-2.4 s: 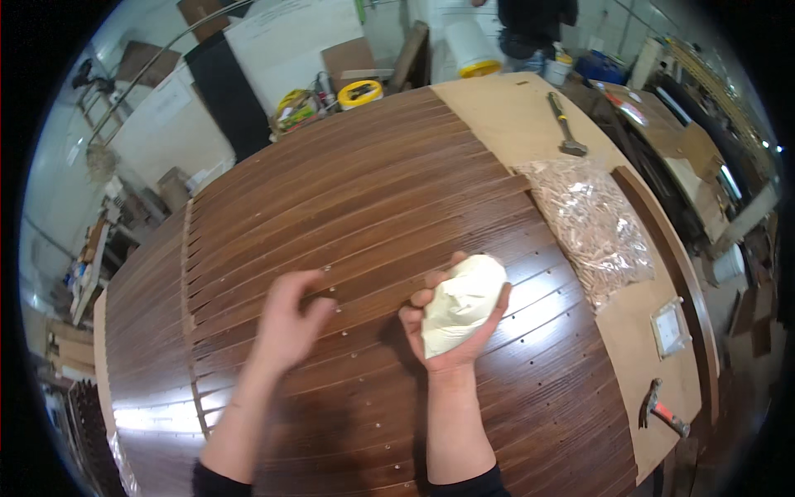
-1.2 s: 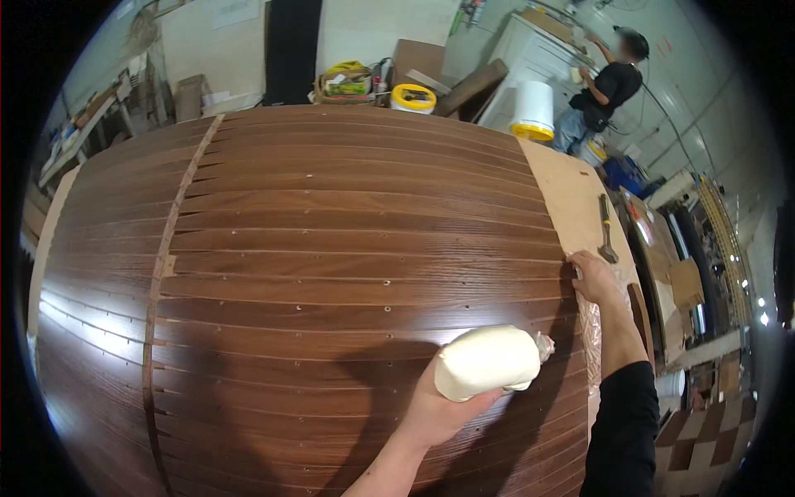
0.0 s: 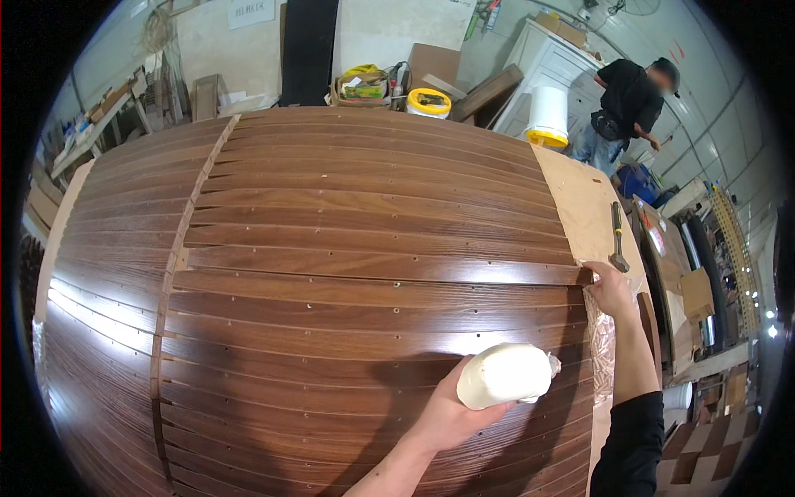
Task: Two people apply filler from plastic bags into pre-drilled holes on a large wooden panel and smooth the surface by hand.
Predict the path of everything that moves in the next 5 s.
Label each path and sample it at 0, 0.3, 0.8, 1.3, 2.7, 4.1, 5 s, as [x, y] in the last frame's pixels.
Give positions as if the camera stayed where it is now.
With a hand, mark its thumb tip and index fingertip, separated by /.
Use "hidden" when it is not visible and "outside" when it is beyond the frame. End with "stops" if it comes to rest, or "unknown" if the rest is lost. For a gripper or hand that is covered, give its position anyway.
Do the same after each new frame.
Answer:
pale yellow plastic bag of filler: [507, 375] [509, 374] [504, 366] [524, 370] outside outside outside
left hand: [513, 402]/[501, 356] [515, 402]/[506, 356] [513, 396]/[498, 348] [505, 394]/[501, 346] outside unknown
right hand: [591, 289]/[588, 263] [564, 288]/[585, 266] [582, 332]/[559, 310] [555, 366]/[520, 331] unknown

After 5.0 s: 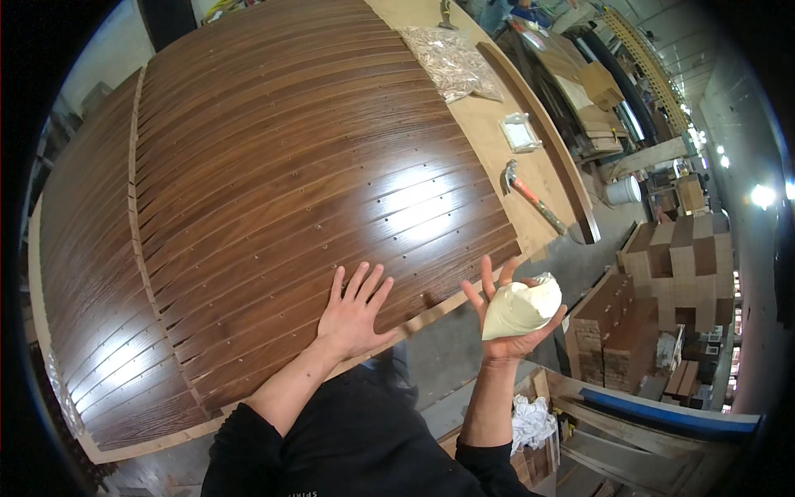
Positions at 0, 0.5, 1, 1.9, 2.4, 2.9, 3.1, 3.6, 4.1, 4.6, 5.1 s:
pale yellow plastic bag of filler: [520, 307] [466, 277] [457, 270] [457, 256] [443, 250] [453, 246] [442, 235] [434, 230] [434, 216] [425, 210] [436, 203]
right hand: [561, 299]/[536, 259] [470, 266]/[475, 257] [452, 260]/[464, 252] [456, 247]/[466, 238] [435, 241]/[449, 232] [447, 235]/[457, 227] [437, 226]/[448, 219] [424, 222]/[439, 215] [430, 204]/[441, 198] [416, 200]/[429, 195] [437, 188]/[445, 183]

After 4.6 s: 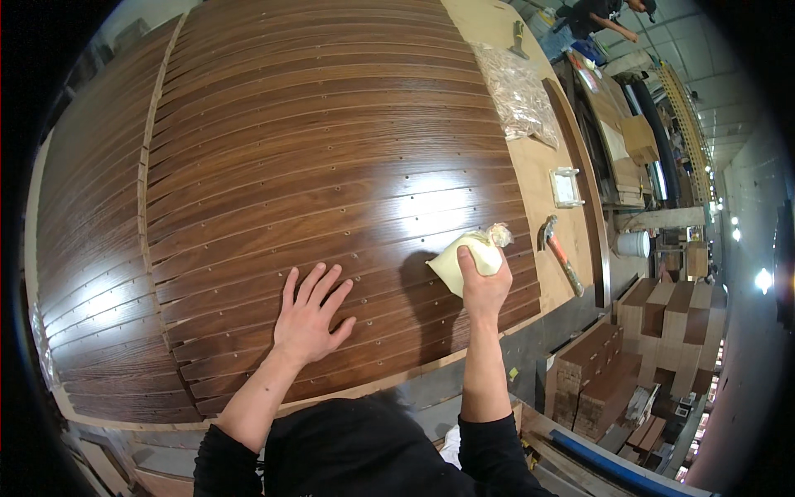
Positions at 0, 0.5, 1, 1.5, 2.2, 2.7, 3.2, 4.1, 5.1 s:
pale yellow plastic bag of filler: [466, 258] [479, 254] [464, 240] [469, 244] [501, 365] [534, 348] [543, 286] [529, 231] [455, 207]
right hand: [461, 248]/[473, 243] [485, 240]/[491, 234] [461, 226]/[472, 223] [472, 231]/[481, 227] [535, 363]/[512, 338] [563, 343]/[542, 325] [569, 277]/[551, 253] [553, 220]/[521, 200] [444, 205]/[455, 191]

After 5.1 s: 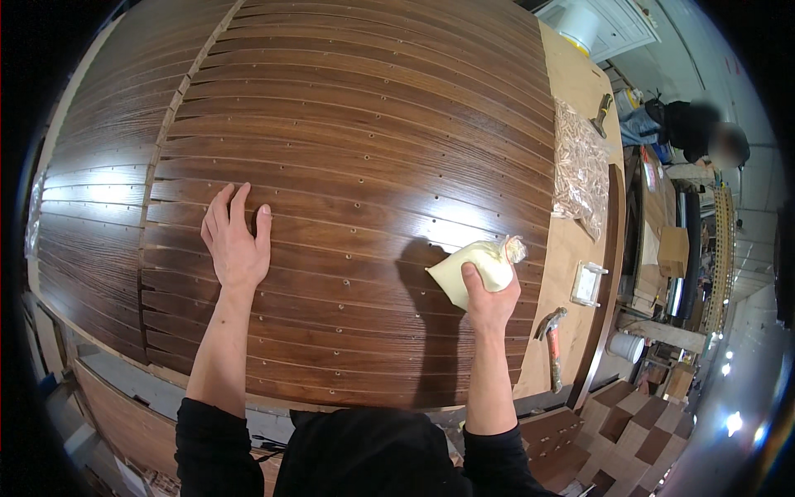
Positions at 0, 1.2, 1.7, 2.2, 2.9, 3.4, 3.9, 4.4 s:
pale yellow plastic bag of filler: [472, 271] [475, 245] [492, 231] [479, 221] [488, 197] [480, 196] [492, 179] [483, 172]
right hand: [462, 265]/[480, 253] [465, 236]/[483, 225] [489, 220]/[502, 210] [472, 209]/[488, 202] [483, 184]/[495, 177] [471, 184]/[485, 177] [488, 165]/[500, 159] [474, 159]/[488, 156]

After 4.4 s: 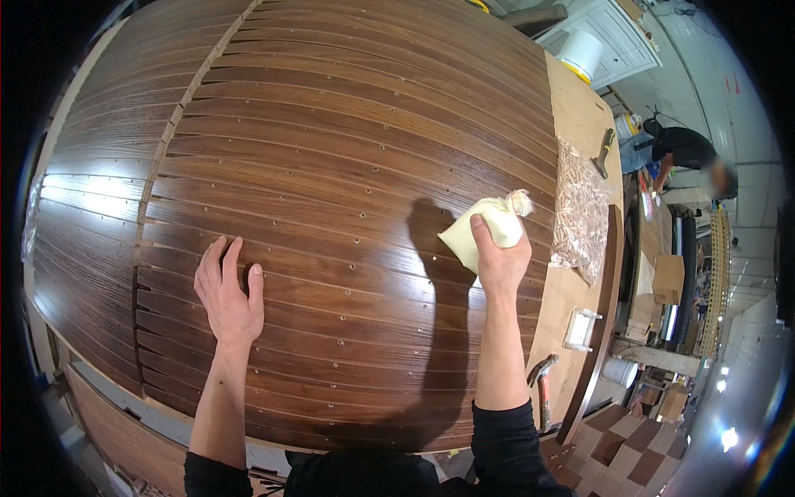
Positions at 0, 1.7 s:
pale yellow plastic bag of filler: [482, 230] [527, 251]
right hand: [474, 218]/[489, 211] [561, 249]/[535, 215]

